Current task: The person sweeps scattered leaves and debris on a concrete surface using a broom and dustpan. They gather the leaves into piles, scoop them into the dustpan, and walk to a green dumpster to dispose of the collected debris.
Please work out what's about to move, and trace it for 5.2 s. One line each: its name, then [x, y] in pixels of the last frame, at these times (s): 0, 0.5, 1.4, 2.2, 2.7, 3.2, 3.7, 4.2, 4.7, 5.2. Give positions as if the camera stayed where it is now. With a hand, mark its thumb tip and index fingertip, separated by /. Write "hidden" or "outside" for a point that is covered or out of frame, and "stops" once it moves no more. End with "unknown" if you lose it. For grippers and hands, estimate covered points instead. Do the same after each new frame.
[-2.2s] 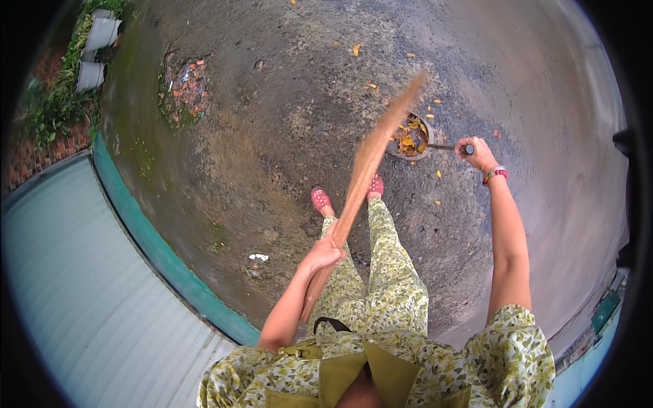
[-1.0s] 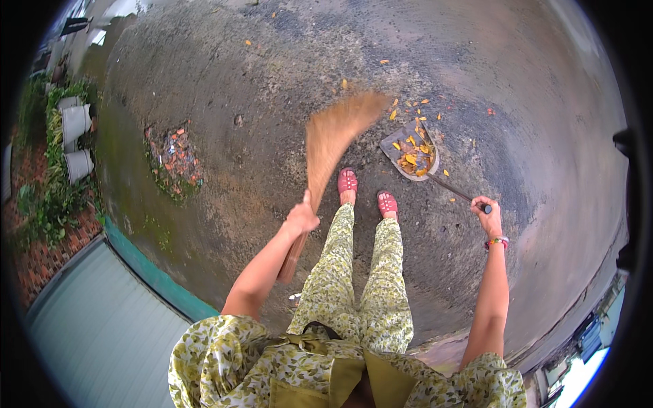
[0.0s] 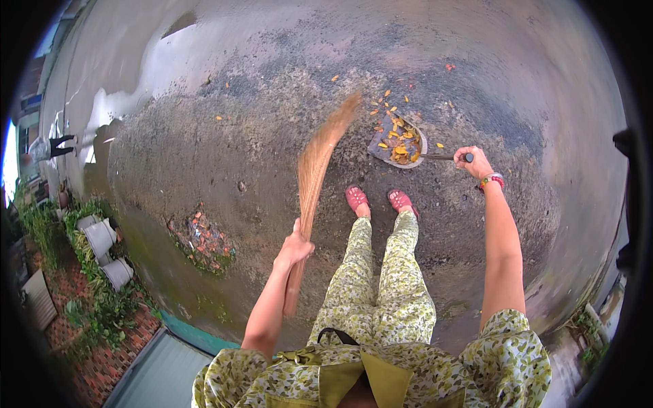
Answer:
straw broom: [310, 192] [331, 204] [399, 210] [418, 218] [432, 230] [476, 255] [513, 166] [527, 78] [563, 70] [592, 65]
long-handled gray dustpan: [401, 143] [415, 147] [484, 215] [485, 216] [494, 222] [507, 247] [508, 276] [504, 262] [571, 212] [604, 175]
pile of yellow leaves: [402, 144] [416, 147] [485, 218] [485, 217] [494, 223] [507, 247] [507, 277] [502, 262] [571, 213] [604, 176]
left hand: [311, 249]/[296, 220] [314, 273]/[301, 239] [383, 264]/[371, 232] [414, 259]/[403, 230] [415, 281]/[405, 248] [431, 308]/[435, 281] [466, 207]/[458, 193] [534, 59]/[536, 66] [562, 50]/[564, 49] unknown
right hand: [460, 164]/[458, 161] [467, 180]/[466, 177] [507, 253]/[508, 251] [510, 248]/[511, 245] [503, 256]/[505, 255] [501, 270]/[503, 270] [490, 298]/[492, 298] [500, 294]/[501, 293] [579, 239]/[580, 239] [606, 203]/[606, 203]

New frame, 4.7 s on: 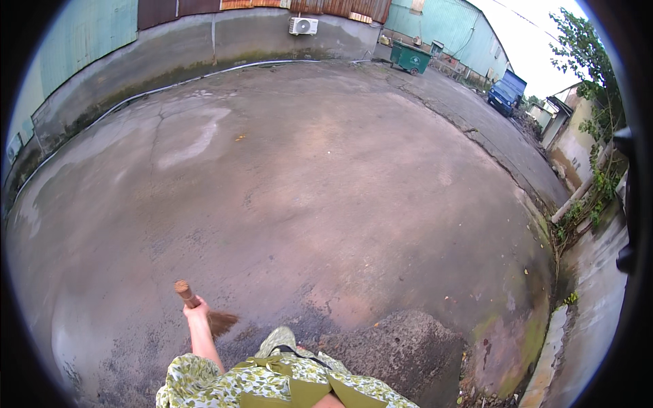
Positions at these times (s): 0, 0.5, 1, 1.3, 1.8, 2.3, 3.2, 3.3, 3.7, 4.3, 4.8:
straw broom: [204, 312] [274, 199] [341, 126] [331, 134] [355, 101] [369, 89] [378, 72] [379, 72] [379, 68] [388, 63] [385, 60]
long-handled gray dustpan: [373, 368] [404, 255] [424, 187] [429, 161] [428, 124] [423, 101] [419, 78] [419, 76] [418, 74] [418, 68] [415, 62]
pile of yellow leaves: [372, 370] [404, 257] [424, 188] [428, 162] [427, 124] [423, 101] [418, 78] [418, 76] [418, 74] [417, 68] [415, 62]
left hand: [186, 298]/[189, 293] [272, 183]/[274, 181] [332, 119]/[334, 118] [325, 127]/[326, 126] [353, 95]/[354, 94] [363, 83]/[367, 88] [374, 67]/[375, 69] [375, 67]/[376, 70] [377, 66]/[376, 66] [385, 60]/[386, 61] [383, 58]/[382, 59]
right hand: [406, 379]/[405, 379] [432, 274]/[434, 272] [446, 190]/[449, 189] [447, 160]/[449, 160] [448, 124]/[449, 126] [442, 99]/[442, 100] [433, 76]/[431, 77] [433, 75]/[431, 76] [431, 72]/[430, 73] [429, 65]/[428, 66] [425, 60]/[424, 61]

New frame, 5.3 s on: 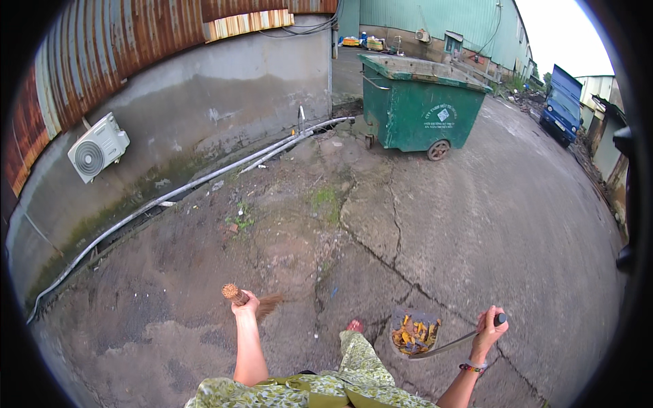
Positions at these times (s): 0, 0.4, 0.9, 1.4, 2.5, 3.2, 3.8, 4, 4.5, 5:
straw broom: [250, 302] [267, 257] [267, 182] [294, 141] [376, 199] [470, 259] [464, 308] [465, 328] outside hidden
long-handled gray dustpan: [414, 336] [389, 142] [364, 51] [398, 22] hidden [333, 202] [281, 281] [257, 324] [249, 399] hidden
pile of yellow leaves: [414, 336] [390, 141] [364, 51] [400, 22] hidden hidden hidden hidden hidden hidden
left hand: [237, 294]/[238, 291] [248, 251]/[251, 251] [252, 176]/[255, 175] [285, 136]/[287, 138] [356, 201]/[359, 199] [477, 276]/[477, 278] [477, 307]/[478, 311] [478, 327]/[478, 330] outside unknown
right hand: [496, 303]/[489, 316] [447, 113]/[447, 126] [419, 28]/[417, 36] [442, 66]/[433, 64] [375, 47]/[375, 54] [288, 173]/[293, 176] [233, 271]/[237, 272] [215, 306]/[217, 306] [198, 369]/[204, 369] outside

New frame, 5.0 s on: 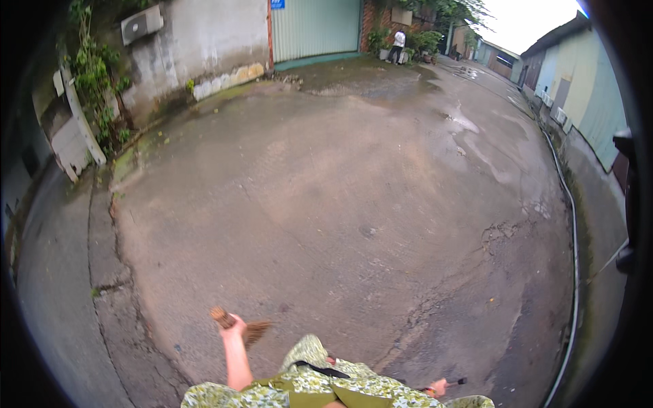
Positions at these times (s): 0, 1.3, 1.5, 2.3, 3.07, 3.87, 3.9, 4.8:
straw broom: [240, 326] [272, 147] [268, 133] [283, 96] [298, 65] [295, 58] [296, 57] [319, 55]
long-handled gray dustpan: hidden [382, 201] [377, 179] [353, 127] [348, 107] [336, 80] [336, 79] [327, 76]
left hand: [218, 320]/[223, 314] [264, 143]/[265, 143] [262, 127]/[261, 129] [276, 93]/[277, 93] [295, 64]/[297, 65] [297, 58]/[296, 59] [297, 57]/[297, 58] [319, 55]/[319, 57]
right hand: [446, 381]/[440, 384] [407, 164]/[405, 169] [397, 148]/[395, 152] [366, 96]/[366, 98] [357, 81]/[358, 84] [340, 62]/[339, 62] [339, 60]/[339, 61] [329, 61]/[329, 62]

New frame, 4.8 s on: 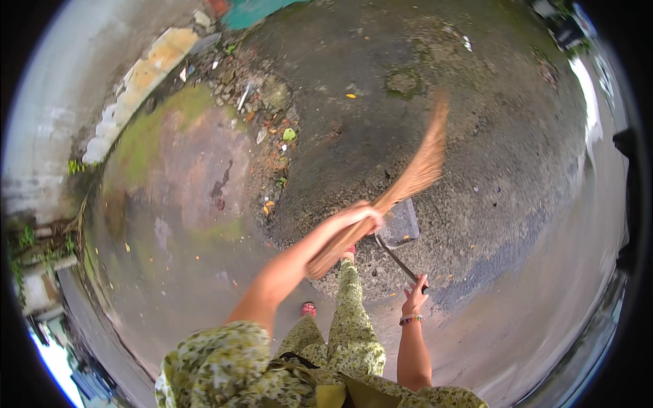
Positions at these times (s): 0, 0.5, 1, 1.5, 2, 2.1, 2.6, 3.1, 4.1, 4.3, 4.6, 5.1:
straw broom: [393, 196] [258, 186] [242, 209] [248, 218] [260, 202] [254, 211] [231, 226] [203, 261] [260, 331] [248, 349] [303, 363] [219, 375]
left hand: [381, 223]/[378, 226] [248, 204]/[255, 203] [247, 241]/[251, 241] [255, 239]/[260, 235] [287, 218]/[288, 221] [281, 222]/[283, 223] [259, 250]/[260, 253] [224, 274]/[226, 274] [283, 339]/[281, 337] [281, 363]/[275, 360] [319, 385]/[317, 377] [238, 378]/[235, 375]
right hand: [424, 275]/[415, 278] [419, 296]/[426, 285] [391, 335]/[390, 333] [305, 305]/[310, 297] [266, 267]/[273, 261] [268, 271]/[277, 262] [246, 298]/[254, 288] [214, 314]/[218, 311] [273, 376]/[277, 371] [286, 402]/[289, 395] [298, 407]/[301, 406] [242, 401]/[244, 401]

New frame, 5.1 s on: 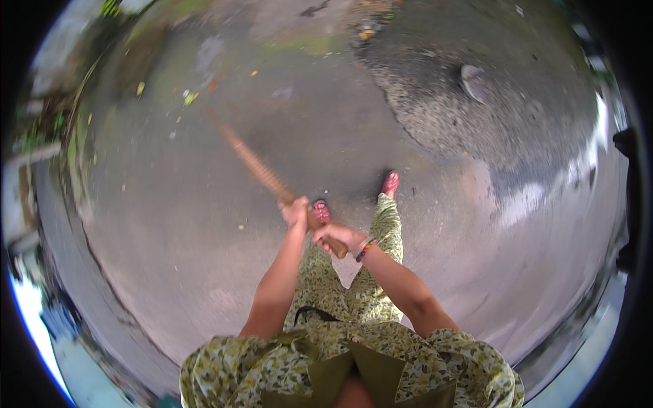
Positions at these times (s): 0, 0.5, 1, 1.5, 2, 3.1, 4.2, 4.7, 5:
straw broom: [273, 184] [444, 229] [390, 242] [473, 233] [468, 226] [206, 122] [345, 5] outside outside
left hand: [303, 199]/[296, 197] [331, 247]/[334, 239] [261, 303]/[263, 298] [274, 293]/[274, 281] [249, 328]/[251, 324] [191, 270]/[188, 259] [188, 158]/[193, 153] [173, 157]/[177, 151] [170, 153]/[176, 147]
right hand: [315, 238]/[316, 239] [409, 294]/[411, 291] [373, 300]/[375, 300] [442, 293]/[442, 290] [467, 286]/[466, 281] [249, 179]/[255, 179] [330, 45]/[333, 49] [339, 33]/[345, 35] [258, 24]/[261, 24]

